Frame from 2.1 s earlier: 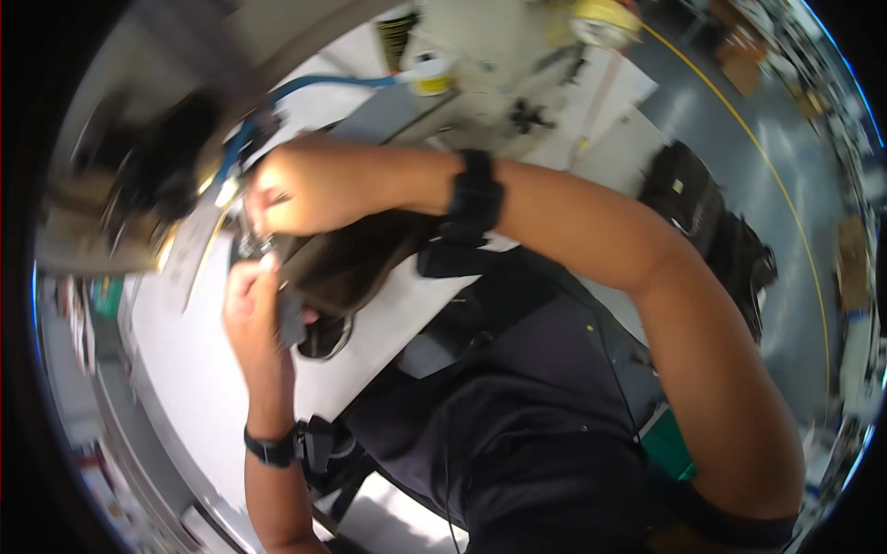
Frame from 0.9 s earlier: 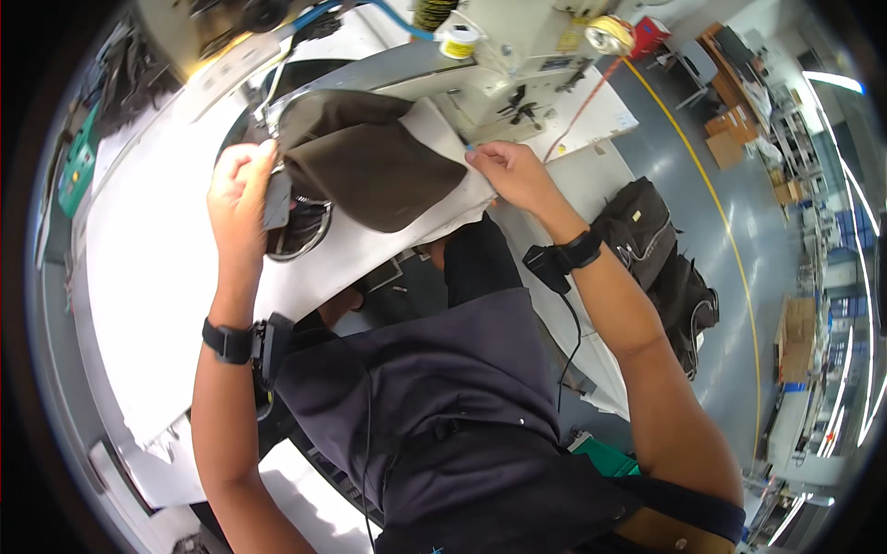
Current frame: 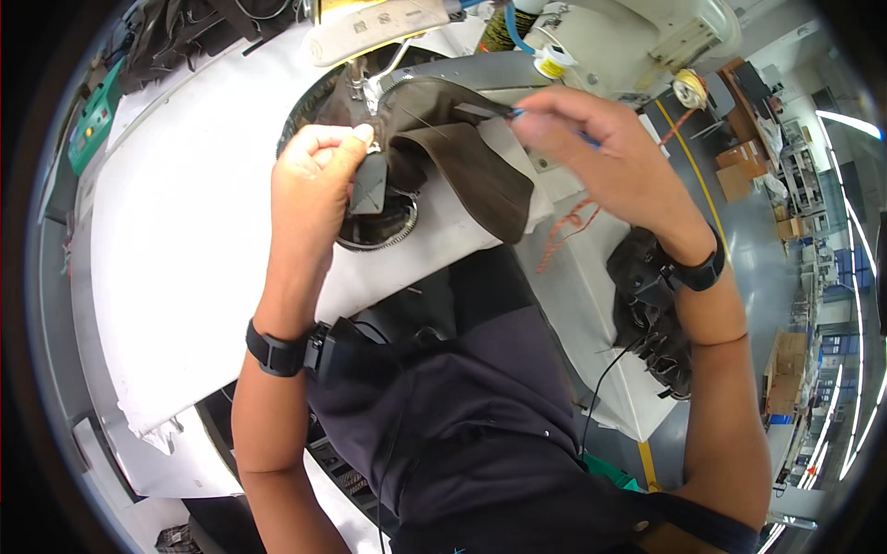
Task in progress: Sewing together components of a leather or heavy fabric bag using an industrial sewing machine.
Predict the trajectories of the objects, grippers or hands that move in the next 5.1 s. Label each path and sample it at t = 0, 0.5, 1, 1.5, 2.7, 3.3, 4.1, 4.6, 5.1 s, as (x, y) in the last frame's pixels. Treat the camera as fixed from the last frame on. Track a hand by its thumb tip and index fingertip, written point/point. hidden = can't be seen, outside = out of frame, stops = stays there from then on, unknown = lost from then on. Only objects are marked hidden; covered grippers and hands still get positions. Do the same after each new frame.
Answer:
dark brown zippered bag with plaid lining: (420, 159) (404, 176) (397, 199) (414, 176) (400, 205) (394, 195) (394, 191) (385, 209) (409, 173)
blue thread snips: (520, 115) (395, 109) (402, 109) (408, 108) hidden (390, 127) (393, 128) (400, 120) (407, 113)
left hand: (364, 131)/(359, 141) (355, 133)/(357, 145) (364, 131)/(359, 143) (367, 131)/(367, 148) (359, 125)/(354, 148) (341, 149)/(336, 126) (349, 123)/(341, 124) (346, 114)/(344, 117) (352, 114)/(351, 113)
right hand: (535, 117)/(521, 124) (403, 128)/(429, 120) (419, 160)/(426, 153) (406, 121)/(436, 123) (415, 157)/(425, 146) (396, 148)/(418, 139) (402, 151)/(427, 141) (417, 173)/(421, 167) (402, 124)/(414, 115)

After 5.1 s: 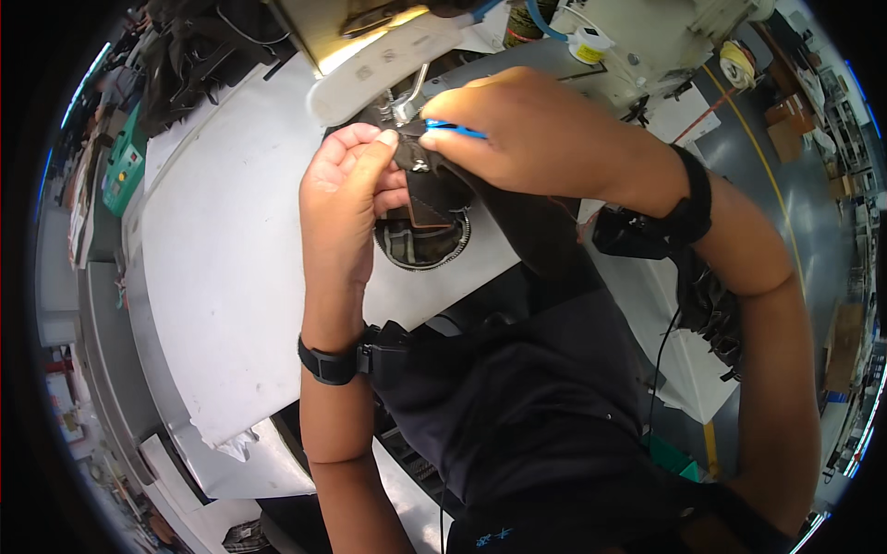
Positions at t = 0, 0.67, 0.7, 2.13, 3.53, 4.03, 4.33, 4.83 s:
blue thread snips: (443, 127) (624, 126) (658, 143) hidden hidden hidden hidden hidden
left hand: (386, 136)/(386, 133) (353, 137)/(351, 134) (352, 136)/(351, 132) (394, 186)/(400, 139) (389, 195)/(405, 134) (389, 195)/(399, 138) (390, 193)/(393, 136) (379, 177)/(388, 138)
right hand: (440, 142)/(452, 127) (630, 154)/(625, 122) (656, 172)/(651, 142) (460, 112)/(475, 106) (428, 84)/(449, 92) (426, 82)/(443, 88) (430, 84)/(445, 84) (428, 79)/(441, 81)

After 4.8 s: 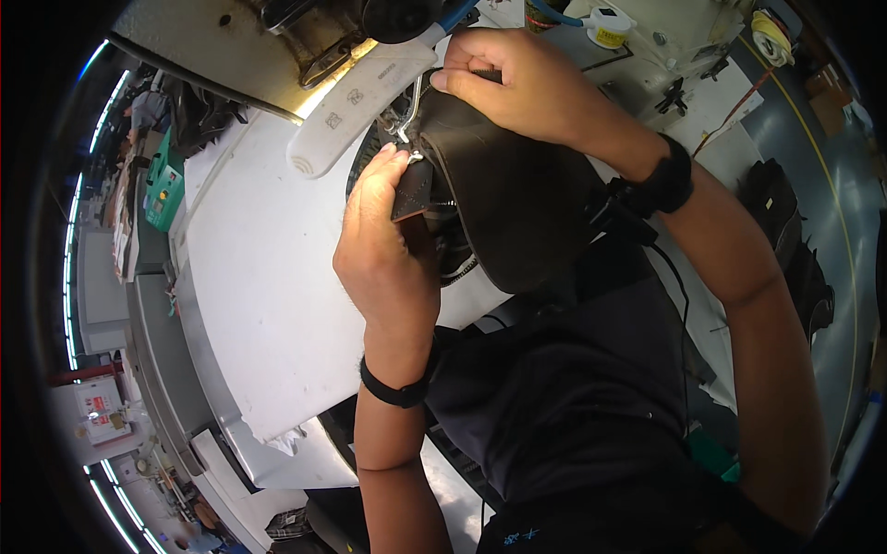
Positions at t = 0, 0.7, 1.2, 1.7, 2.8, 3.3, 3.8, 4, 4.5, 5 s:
dark brown zippered bag with plaid lining: (485, 180) (486, 185) (463, 242) (468, 217) (476, 219) (483, 218) (477, 217) (477, 211) (489, 190) (487, 184)
left hand: (402, 193)/(403, 156) (400, 194)/(398, 156) (376, 182)/(371, 161) (383, 155)/(377, 140) (383, 155)/(380, 145) (386, 157)/(383, 142) (385, 153)/(378, 139) (382, 151)/(374, 137) (377, 153)/(370, 133) (374, 156)/(369, 137)
right hand: (439, 86)/(456, 85) (437, 84)/(460, 83) (449, 174)/(462, 171) (460, 136)/(487, 144) (442, 125)/(472, 123) (439, 124)/(472, 124) (435, 117)/(467, 115) (433, 116)/(463, 118) (577, 64)/(580, 36) unknown

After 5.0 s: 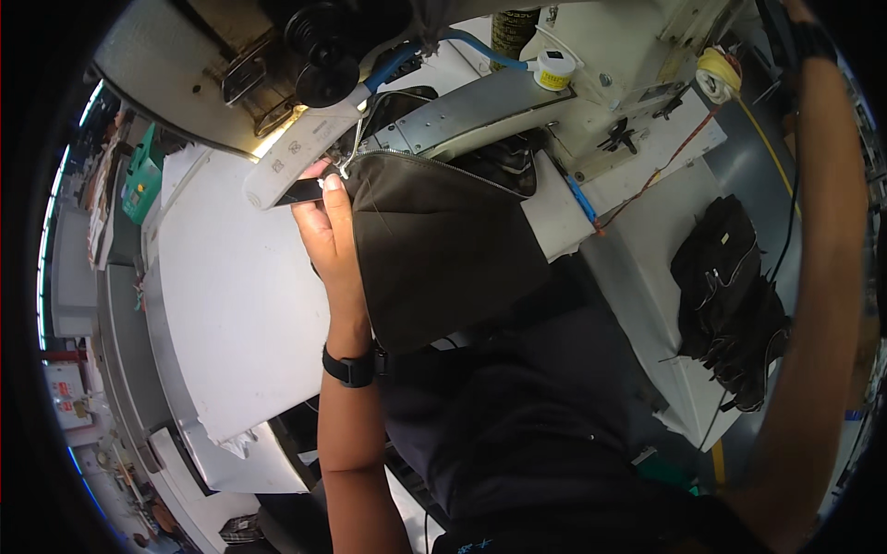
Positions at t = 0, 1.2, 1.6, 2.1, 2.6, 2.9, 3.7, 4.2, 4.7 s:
dark brown zippered bag with plaid lining: (430, 215) (399, 247) (394, 246) (396, 259) (393, 264) (376, 270) (386, 263) (406, 250) (413, 263)
blue thread snips: (579, 197) (579, 197) (579, 197) (571, 172) (549, 212) (354, 276) (420, 263) (569, 180) (574, 194)
left hand: (329, 183)/(328, 163) (290, 271)/(291, 252) (291, 303)/(286, 283) (341, 291)/(307, 276) (340, 293)/(306, 279) (337, 297)/(309, 286) (329, 298)/(305, 287) (328, 308)/(311, 299) (366, 341)/(371, 317)
right hand: outside outside outside (581, 176)/(580, 167) (571, 206)/(561, 187) (375, 277)/(360, 261) (425, 267)/(408, 238) (579, 192)/(574, 169) (540, 260)/(526, 235)

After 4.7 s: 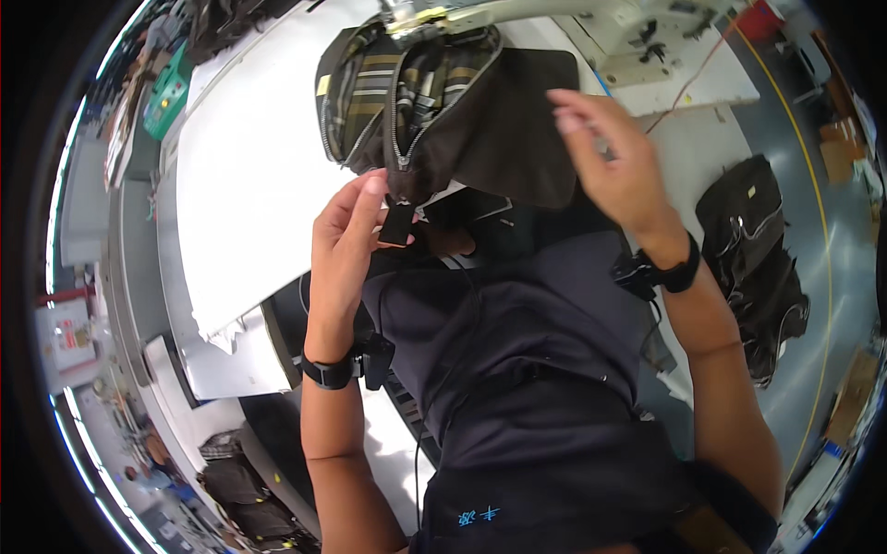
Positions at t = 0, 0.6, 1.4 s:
dark brown zippered bag with plaid lining: (441, 118) (453, 104) (461, 101)
left hand: (379, 187)/(388, 176) (419, 196)/(399, 175) (397, 187)/(401, 181)
right hand: (569, 123)/(557, 97) (404, 126)/(402, 146) (434, 153)/(434, 145)

